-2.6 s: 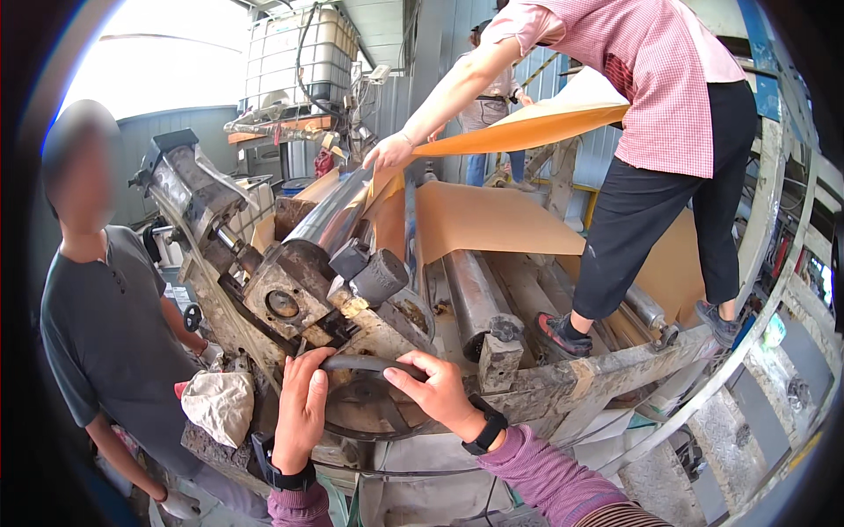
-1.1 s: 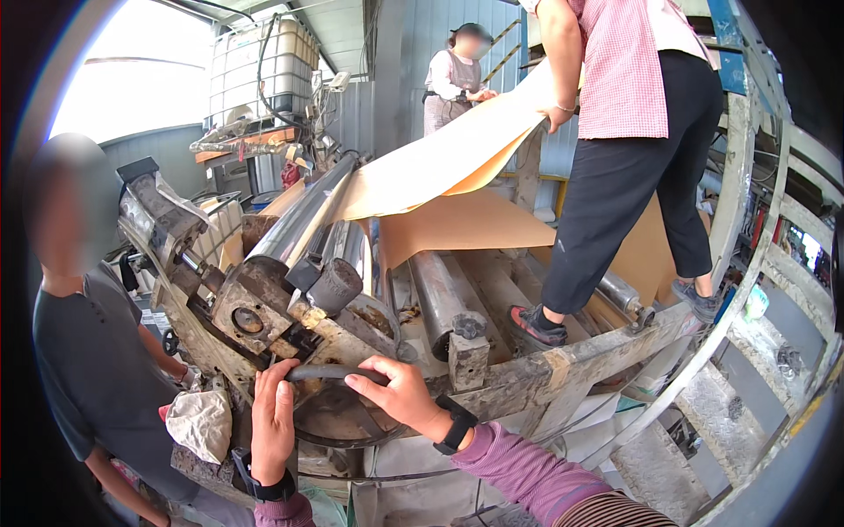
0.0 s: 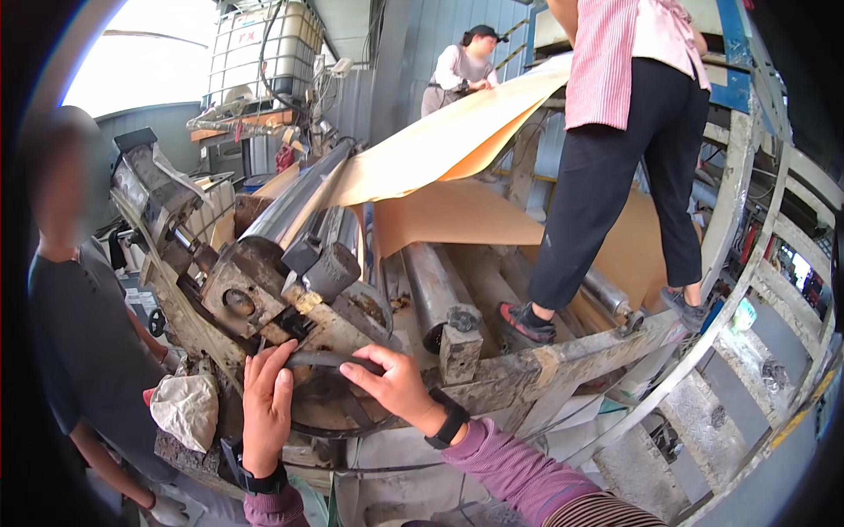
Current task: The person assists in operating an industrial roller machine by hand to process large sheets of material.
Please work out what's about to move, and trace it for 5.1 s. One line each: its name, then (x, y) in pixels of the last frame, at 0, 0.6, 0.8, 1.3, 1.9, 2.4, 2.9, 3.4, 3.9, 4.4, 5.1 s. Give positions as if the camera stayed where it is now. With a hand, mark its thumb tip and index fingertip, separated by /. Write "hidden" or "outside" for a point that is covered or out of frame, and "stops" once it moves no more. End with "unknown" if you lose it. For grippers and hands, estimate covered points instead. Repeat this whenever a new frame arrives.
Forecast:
black metal handwheel: (327, 394) (339, 384) (338, 393) (337, 387) (346, 387) (355, 380) (338, 385) (336, 386) (317, 388) stops
left hand: (286, 372)/(291, 347) (289, 361)/(287, 340) (298, 370)/(292, 349) (301, 367)/(297, 346) (295, 363)/(295, 340) (324, 364)/(314, 337) (316, 360)/(306, 334) (312, 362)/(281, 322) (340, 359)/(331, 335) stops
right hand: (344, 368)/(353, 359) (557, 317)/(553, 298) (580, 350)/(578, 333) (538, 384)/(521, 369) outside (514, 452)/(515, 444) (388, 367)/(386, 344) (373, 353)/(373, 357) (356, 359)/(357, 355) stops

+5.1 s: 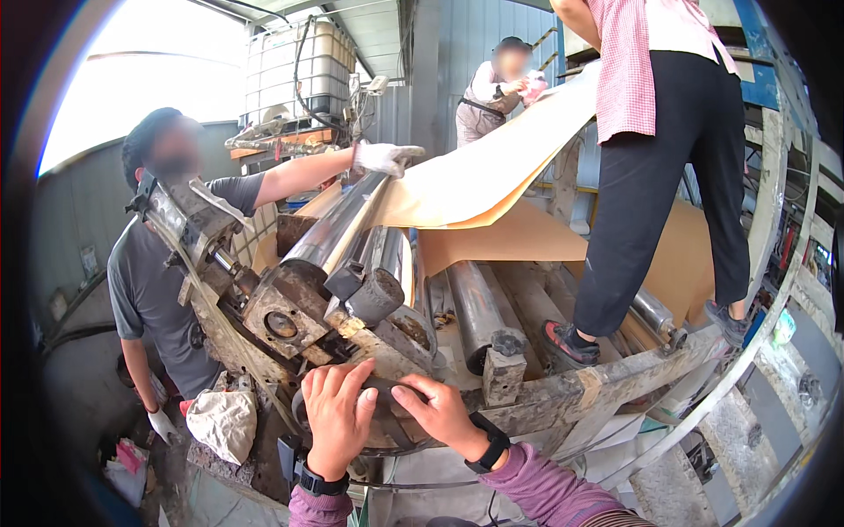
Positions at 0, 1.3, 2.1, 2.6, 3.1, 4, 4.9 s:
black metal handwheel: (359, 414) (357, 417) (381, 416) (383, 416) (362, 414) (357, 418) (371, 408)
left hand: (378, 389)/(368, 363) (377, 392)/(365, 370) (357, 387)/(353, 360) (355, 386)/(351, 358) (370, 390)/(359, 365) (379, 390)/(371, 362) (372, 388)/(367, 366)

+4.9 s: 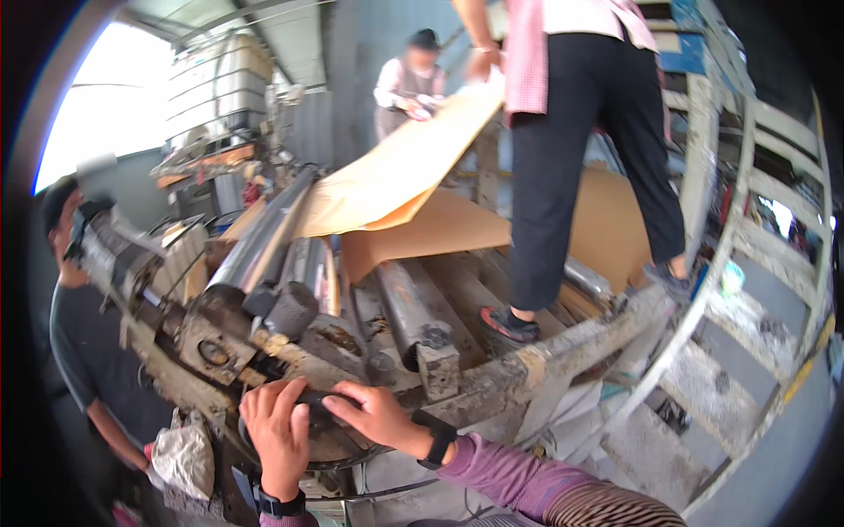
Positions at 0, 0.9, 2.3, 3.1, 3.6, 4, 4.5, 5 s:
black metal handwheel: (310, 426) (298, 428) (300, 432) (326, 432) (306, 433) (305, 434) (304, 436) (303, 427)
left hand: (304, 406)/(296, 385) outside (348, 446)/(320, 388) (313, 408)/(296, 385) (322, 409)/(303, 389) (330, 409)/(310, 390) unknown
right hand: (324, 402)/(329, 395) (323, 402)/(329, 399) (323, 409)/(327, 401) (318, 409)/(325, 400) (324, 413)/(323, 397) (335, 409)/(334, 396) (333, 409)/(334, 396) (459, 270)/(447, 250)

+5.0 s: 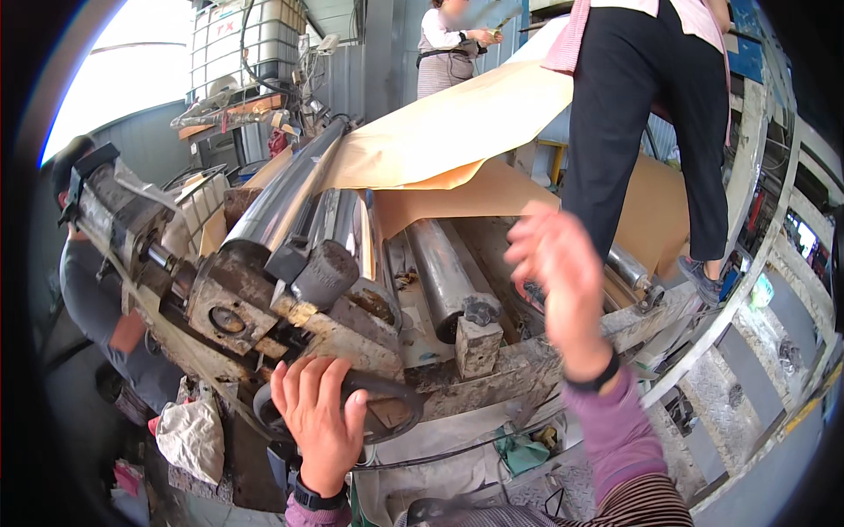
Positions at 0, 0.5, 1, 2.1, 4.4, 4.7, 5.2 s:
black metal handwheel: (339, 407) (373, 379) (366, 362) (362, 366) (355, 375) (368, 398) (343, 404)
large tan paper sheet: (442, 132) (442, 132) (467, 127) (469, 129) (458, 125) (474, 115) (465, 118)
left hand: (375, 387)/(351, 361) (362, 389)/(340, 369) (363, 389)/(337, 382) (368, 391)/(335, 381) (366, 393)/(337, 382) (371, 392)/(345, 366) (381, 389)/(355, 356)
right hand: (552, 245)/(536, 218) (525, 169)/(505, 184) (489, 165)/(454, 161) (470, 155)/(468, 163) (436, 170)/(434, 175) (516, 153)/(509, 155) (634, 237)/(623, 243)

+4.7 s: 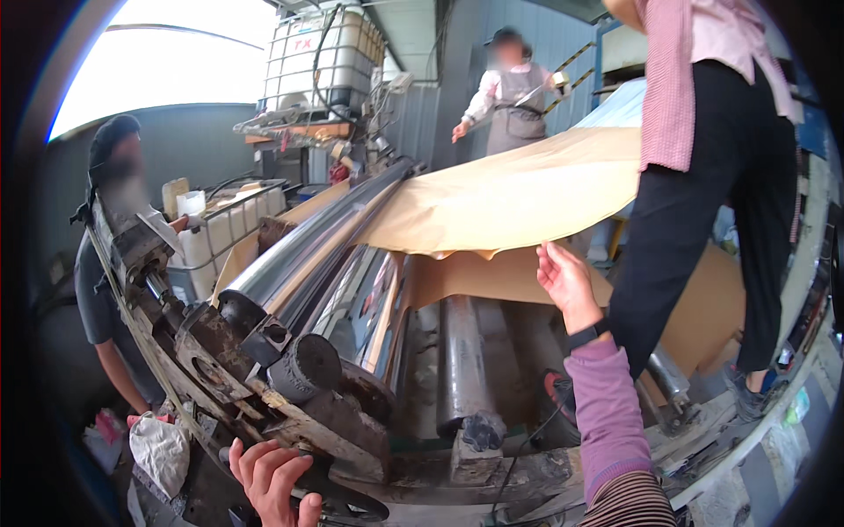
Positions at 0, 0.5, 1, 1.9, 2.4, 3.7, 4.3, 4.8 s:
black metal handwheel: (316, 494) (294, 490) (289, 496) (292, 497) (298, 495) (290, 489) (289, 482) (292, 489)
left hand: (320, 492)/(303, 457) (333, 490)/(315, 452) (328, 491)/(312, 459) (327, 489)/(313, 457) (328, 484)/(315, 454) (348, 486)/(332, 454) (347, 483)/(328, 452) unknown
right hand: (552, 245)/(544, 245) (663, 372)/(649, 378) (668, 462)/(651, 475) (677, 478)/(660, 492) (668, 481)/(663, 469) (674, 470)/(670, 472) (669, 466)/(663, 472) (674, 490)/(659, 494)

